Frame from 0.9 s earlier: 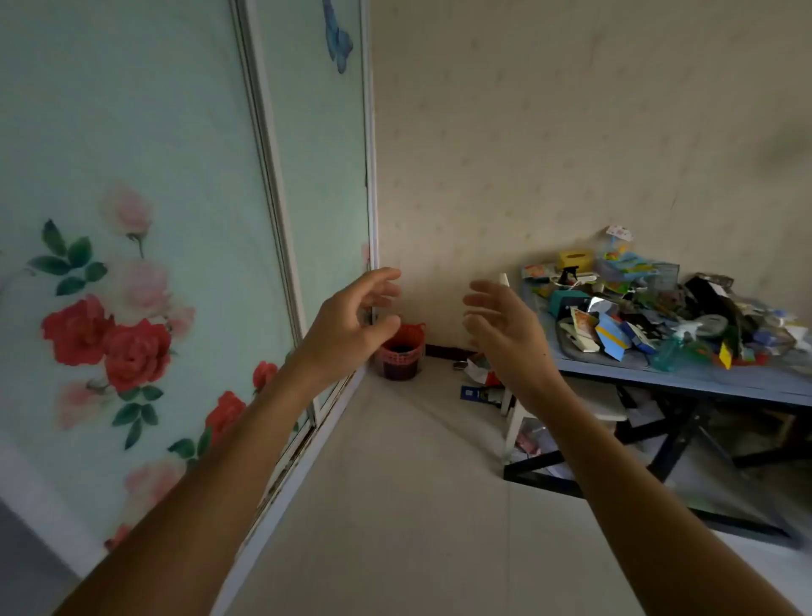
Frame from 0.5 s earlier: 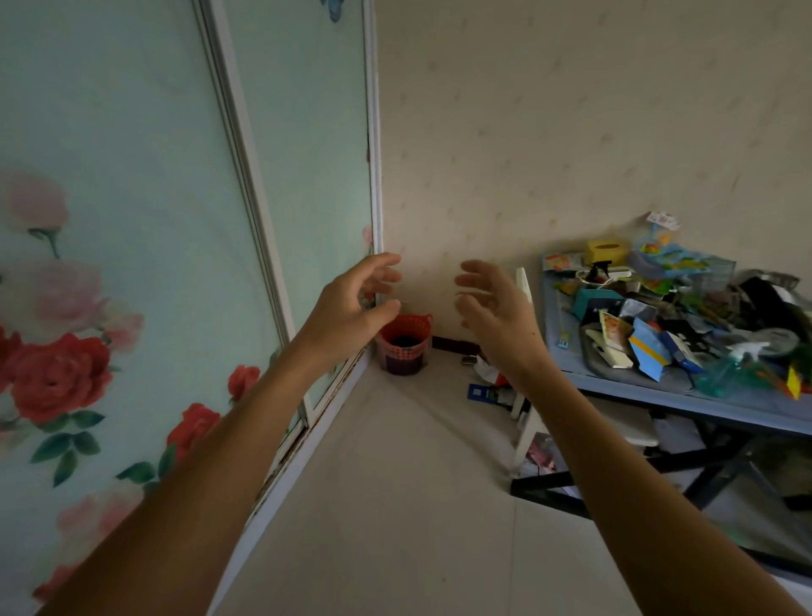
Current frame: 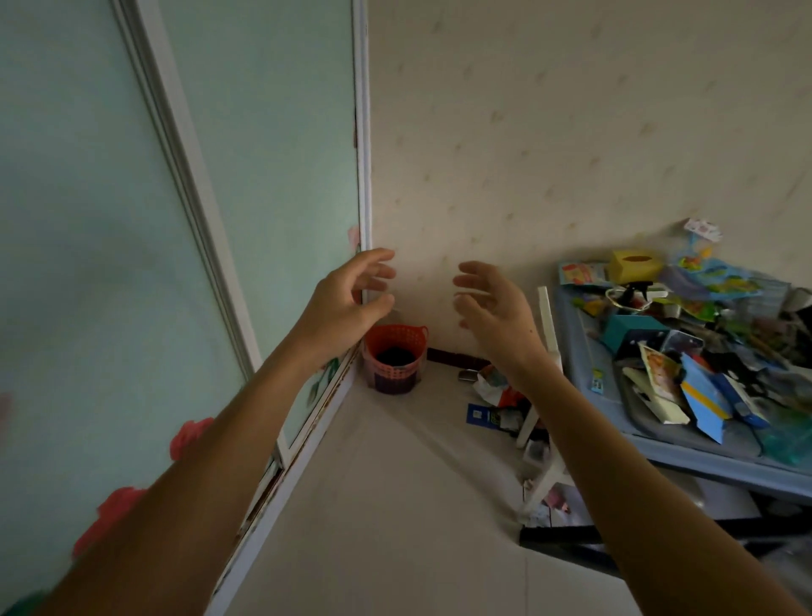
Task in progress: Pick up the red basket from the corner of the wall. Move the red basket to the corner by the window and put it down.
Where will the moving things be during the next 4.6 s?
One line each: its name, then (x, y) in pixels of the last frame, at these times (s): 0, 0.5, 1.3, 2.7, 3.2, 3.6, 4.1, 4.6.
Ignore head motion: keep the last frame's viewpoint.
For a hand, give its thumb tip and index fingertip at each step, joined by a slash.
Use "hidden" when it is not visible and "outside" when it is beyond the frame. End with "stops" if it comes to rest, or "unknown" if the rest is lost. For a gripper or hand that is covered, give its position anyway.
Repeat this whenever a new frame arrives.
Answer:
red plastic basket: (395, 358) (395, 358) (395, 358) (396, 357) (407, 322) (429, 286) (488, 227) (599, 223)
left hand: (393, 295)/(396, 253) (390, 225)/(393, 204) (388, 224)/(391, 217) (376, 337)/(373, 335) (386, 300)/(377, 286) (402, 259)/(400, 238) (460, 183)/(468, 161) (571, 163)/(591, 129)
right hand: (458, 297)/(460, 264) (430, 230)/(432, 215) (414, 225)/(416, 220) (421, 344)/(419, 341) (438, 302)/(437, 303) (462, 265)/(465, 271) (530, 207)/(534, 209) (673, 213)/(670, 207)

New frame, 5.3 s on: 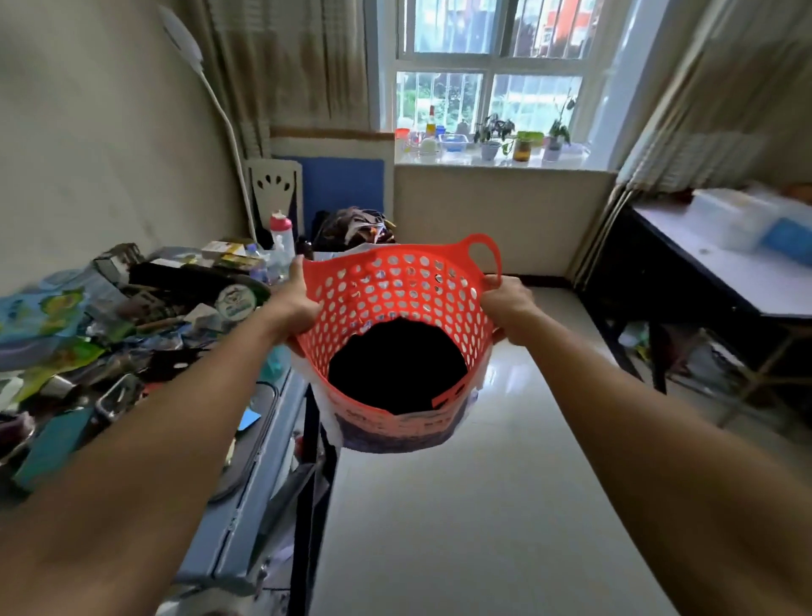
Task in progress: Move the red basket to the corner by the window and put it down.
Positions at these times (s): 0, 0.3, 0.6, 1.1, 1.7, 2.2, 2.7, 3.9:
red plastic basket: (395, 345) (451, 314) (484, 286) (534, 238) (557, 205) (573, 200) (568, 220) (558, 272)
left hand: (325, 304)/(294, 253) (398, 272)/(385, 233) (445, 246)/(436, 218) (506, 208)/(498, 186) (534, 180)/(531, 168) (553, 180)/(551, 168) (547, 204)/(547, 195) (546, 258)/(538, 250)
right hand: (482, 298)/(470, 288) (520, 279)/(518, 272) (544, 252)/(547, 252) (586, 213)/(580, 212) (600, 190)/(593, 190) (608, 190)/(604, 191) (598, 212)/(594, 211) (580, 271)/(588, 275)

